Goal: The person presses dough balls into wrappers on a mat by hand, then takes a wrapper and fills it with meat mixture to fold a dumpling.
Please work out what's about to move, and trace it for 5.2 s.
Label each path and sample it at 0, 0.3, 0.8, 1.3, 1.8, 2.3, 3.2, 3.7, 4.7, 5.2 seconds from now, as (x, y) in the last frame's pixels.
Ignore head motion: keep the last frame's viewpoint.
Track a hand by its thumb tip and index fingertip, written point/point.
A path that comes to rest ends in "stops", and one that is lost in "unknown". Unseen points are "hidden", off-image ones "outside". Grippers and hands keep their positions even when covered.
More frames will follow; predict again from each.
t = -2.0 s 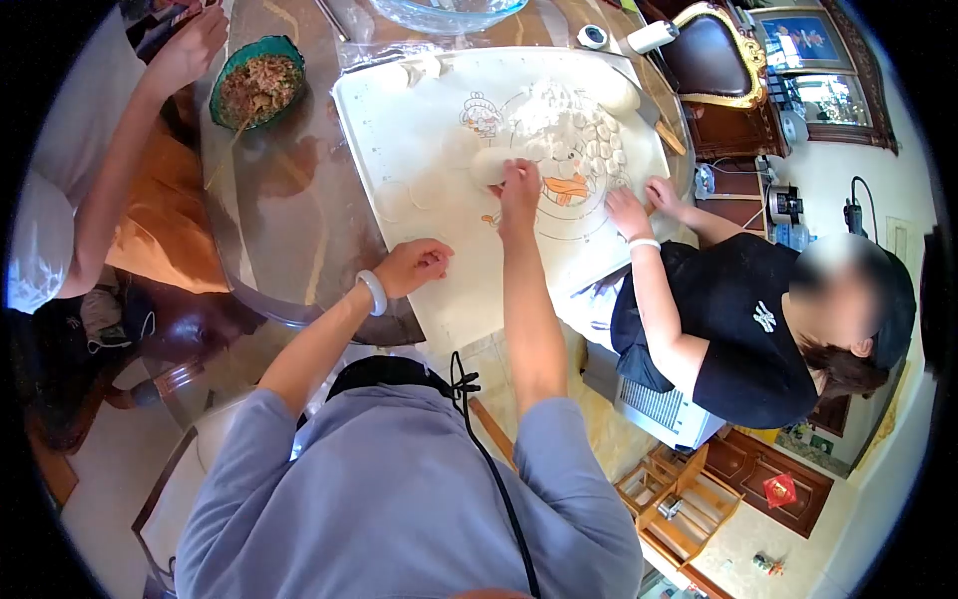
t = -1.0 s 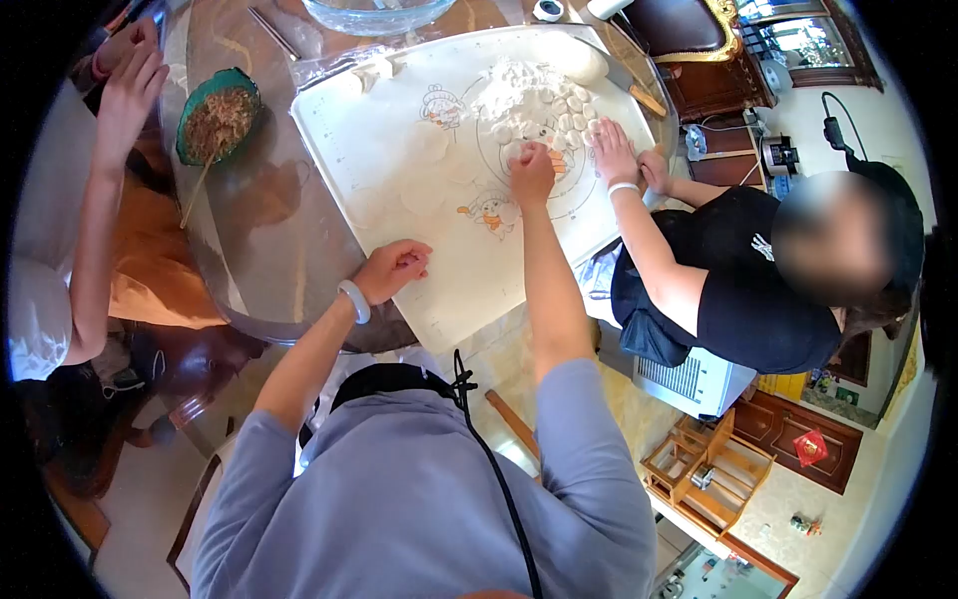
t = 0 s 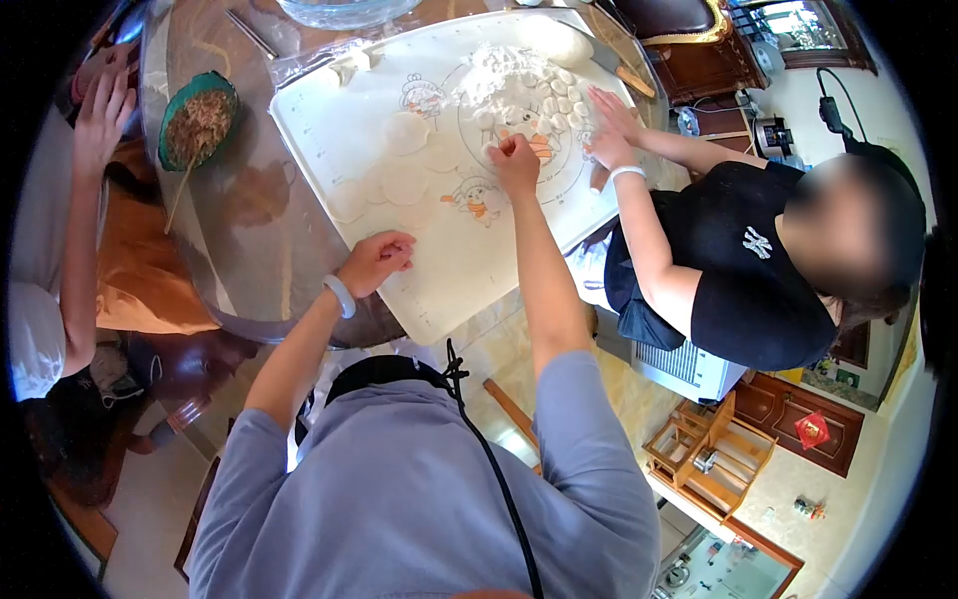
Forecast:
small white dough piece: (506, 145) (495, 154) (503, 160) (507, 153) (506, 154) (504, 160) (524, 163) stops
small white dough piece: hidden hidden hidden hidden hidden hidden (542, 127) (462, 248) stops
left hand: (407, 252)/(412, 245) (407, 255)/(412, 246) (407, 254)/(412, 247) (407, 253)/(412, 246) (406, 255)/(413, 246) (407, 256)/(415, 245) (408, 251)/(414, 244) (409, 254)/(414, 245) (410, 254)/(415, 244) (435, 265)/(438, 240)
right hand: (488, 150)/(500, 148) (495, 151)/(504, 152) (508, 155)/(513, 154) (498, 154)/(510, 159) (504, 154)/(515, 157) (498, 161)/(515, 159) (539, 126)/(547, 124) (458, 250)/(464, 240) (459, 260)/(477, 248) (471, 258)/(486, 250)

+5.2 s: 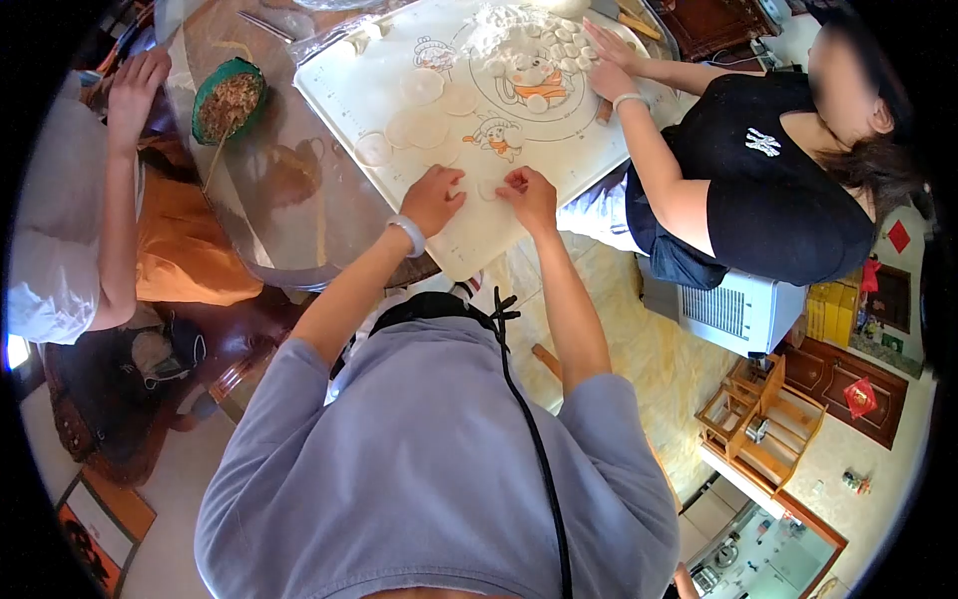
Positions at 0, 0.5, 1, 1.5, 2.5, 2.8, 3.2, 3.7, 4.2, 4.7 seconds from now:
flat round dough wrapper: (422, 85) (422, 85) (422, 85) (422, 85) (422, 85) (422, 85) (422, 85) (437, 103) (457, 127) (482, 158)
bunch of dough wrappers: hidden hidden hidden hidden hidden hidden (407, 127) (385, 161) (356, 209) (394, 250)
left hand: (461, 197)/(460, 175) (486, 201)/(484, 176) (483, 200)/(484, 178) (481, 203)/(479, 177) (415, 128)/(393, 117) (418, 140)/(401, 127) (416, 126)/(409, 113) (376, 143)/(391, 130) (353, 193)/(367, 178) (423, 242)/(437, 218)
right hand: (496, 192)/(510, 184) (494, 187)/(513, 186) (484, 183)/(513, 182) (487, 196)/(502, 179) (434, 150)/(459, 138) (435, 147)/(449, 140) (432, 147)/(446, 142) (428, 113)/(434, 106) (427, 100)/(446, 84) (498, 168)/(507, 160)

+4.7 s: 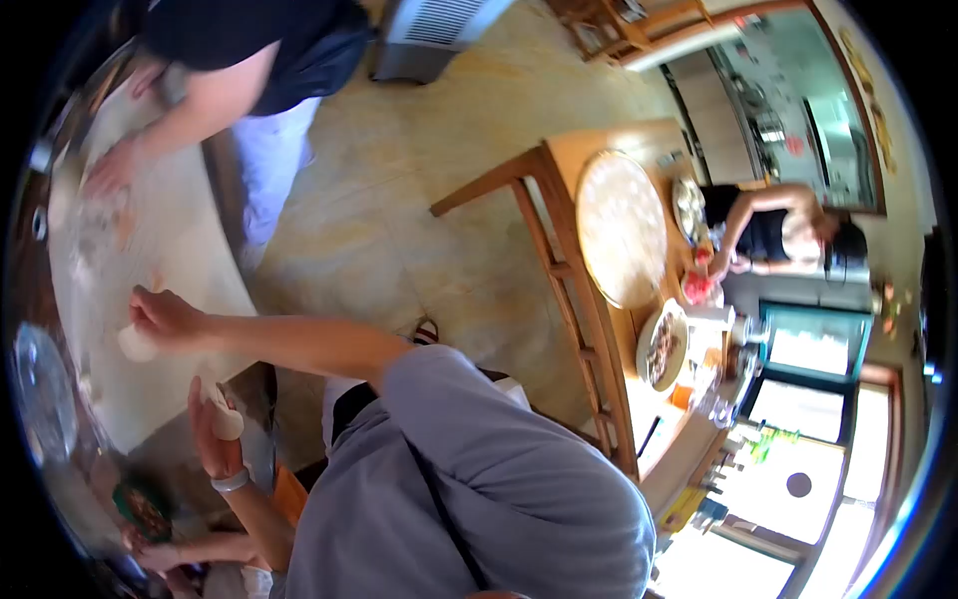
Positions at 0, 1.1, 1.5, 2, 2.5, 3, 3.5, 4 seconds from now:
flat round dough wrapper: (138, 343) (619, 296) (634, 288) stops
bunch of dough wrappers: (225, 416) (625, 276) (629, 259) (622, 266) stops
flat round dough wrapper: hidden hidden hidden (653, 256) (622, 302) (645, 333) (662, 342) (644, 345)
dark chopsticks with gold ends: hidden (652, 350) (652, 350) (652, 350) (652, 350) (683, 354) (690, 365) (669, 304)
left hand: (205, 405)/(196, 377) (637, 276)/(640, 263) (634, 268)/(643, 258) (655, 256)/(653, 238) (619, 297)/(623, 295) (646, 335)/(651, 323) (662, 343)/(665, 334) (644, 347)/(650, 336)
right hand: (143, 327)/(140, 314) (636, 300)/(640, 298) (635, 302)/(648, 294) (619, 317)/(627, 307) (633, 376)/(642, 372) (682, 364)/(682, 360) (685, 373)/(686, 370) (686, 287)/(691, 284)

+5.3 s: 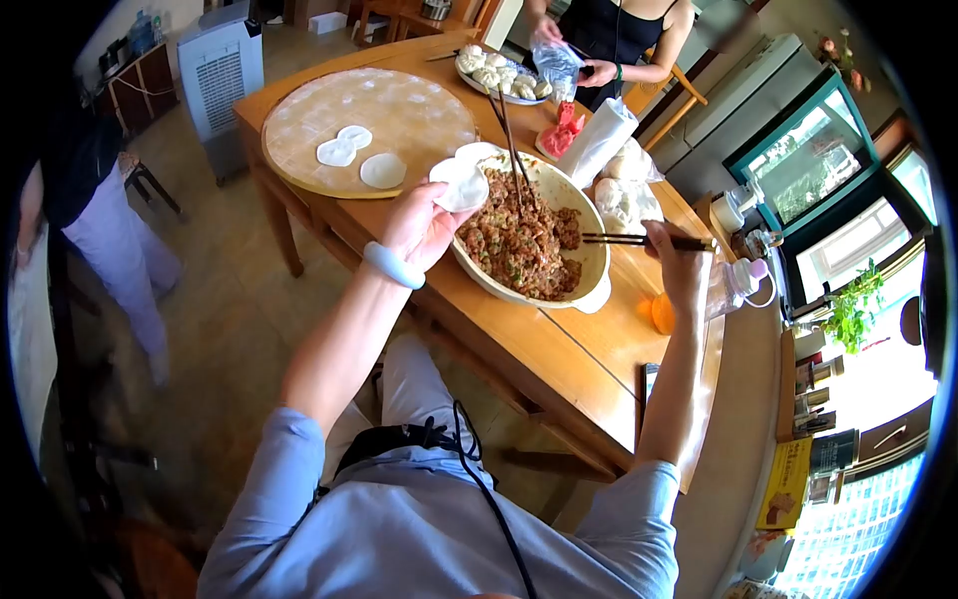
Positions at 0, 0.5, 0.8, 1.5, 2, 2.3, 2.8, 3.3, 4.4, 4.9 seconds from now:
flat round dough wrapper: (460, 184) (467, 190) (477, 191) (501, 198) (498, 199) (499, 202) (491, 196) (489, 198) (510, 215) (495, 203)
dark chopsticks with gold ends: (647, 241) (633, 262) (625, 259) (596, 256) (603, 238) (603, 232) (632, 263) (620, 252) (610, 230) (621, 251)
left hand: (451, 180)/(465, 163) (456, 185)/(471, 171) (466, 183)/(483, 168) (485, 180)/(506, 170) (484, 185)/(504, 177) (483, 179)/(502, 172) (477, 177)/(496, 168) (476, 179)/(494, 172) (496, 194)/(520, 196) (478, 185)/(502, 181)
right hand: (652, 227)/(648, 230) (653, 249)/(640, 252) (655, 253)/(645, 251) (606, 266)/(608, 254) (648, 235)/(628, 234) (653, 224)/(634, 226) (669, 254)/(651, 258) (664, 253)/(649, 254) (675, 224)/(658, 229) (666, 239)/(648, 244)

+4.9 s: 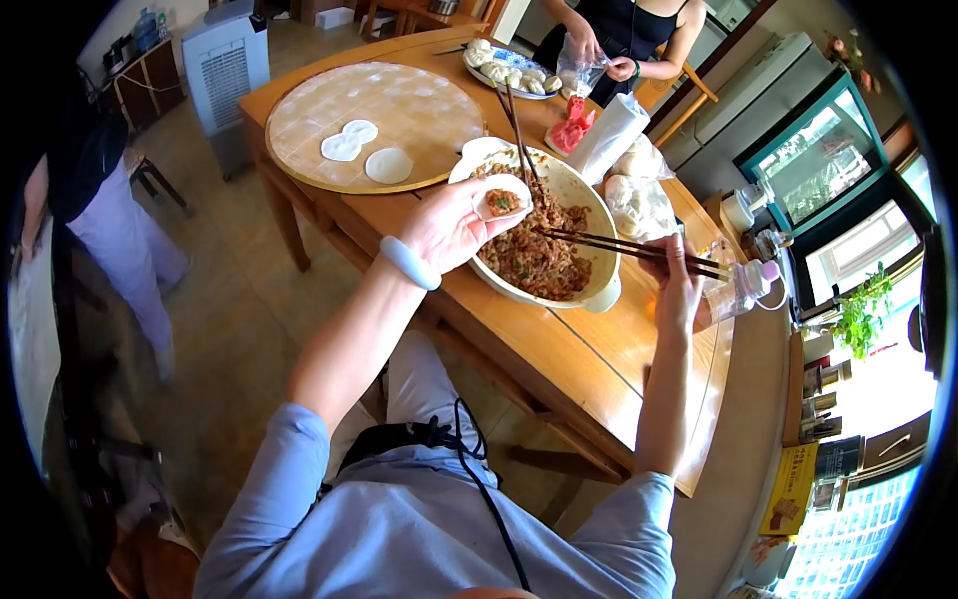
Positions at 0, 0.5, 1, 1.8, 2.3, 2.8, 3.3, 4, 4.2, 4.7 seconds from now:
flat round dough wrapper: (503, 199) (489, 196) (487, 194) (488, 196) (497, 202) (508, 206) (513, 212) (514, 215) (512, 215) (502, 210)
dark chopsticks with gold ends: (632, 250) (620, 242) (612, 236) (605, 232) (633, 221) (617, 224) (617, 222) (619, 225) (613, 223) (658, 242)
left hand: (486, 180)/(511, 176) (475, 177)/(498, 173) (472, 175)/(496, 170) (473, 176)/(495, 172) (484, 178)/(505, 174) (492, 180)/(520, 176) (493, 182)/(523, 184) (498, 184)/(527, 189) (494, 182)/(525, 187) (484, 181)/(516, 179)
right hand: (679, 238)/(660, 243) (663, 231)/(644, 236) (657, 230)/(642, 235) (640, 220)/(624, 223) (690, 226)/(669, 224) (680, 214)/(654, 215) (683, 213)/(659, 215) (679, 210)/(657, 216) (677, 205)/(656, 210) (705, 221)/(686, 229)

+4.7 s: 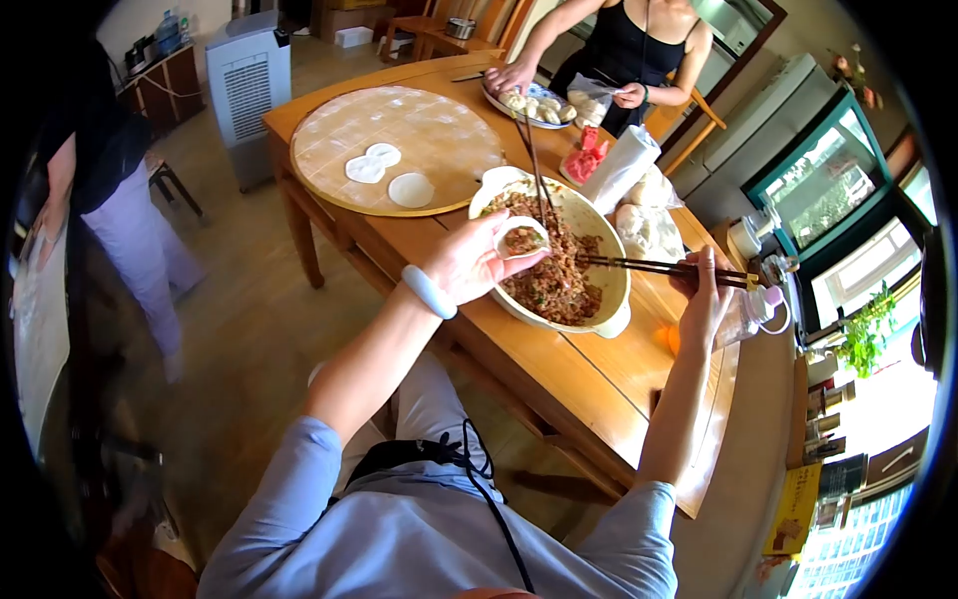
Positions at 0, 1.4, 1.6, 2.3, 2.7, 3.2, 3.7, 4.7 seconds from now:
flat round dough wrapper: (521, 238) (534, 278) (527, 282) (518, 290) (525, 288) (516, 289) (521, 293) (516, 301)
dark chopsticks with gold ends: (666, 270) (649, 316) stops
left hand: (505, 210)/(534, 209) (522, 250)/(549, 250) (527, 257)/(544, 261) (528, 266)/(540, 263) (529, 270)/(543, 263) (521, 274)/(538, 271) (523, 279)/(542, 278) (522, 291)/(543, 285)
right hand: (710, 249)/(692, 257) (563, 299)/(562, 289) (556, 297)/(553, 289) (547, 289)/(548, 279) (552, 293)/(554, 284) (544, 291)/(551, 274) (548, 295)/(551, 278) (541, 301)/(540, 285)

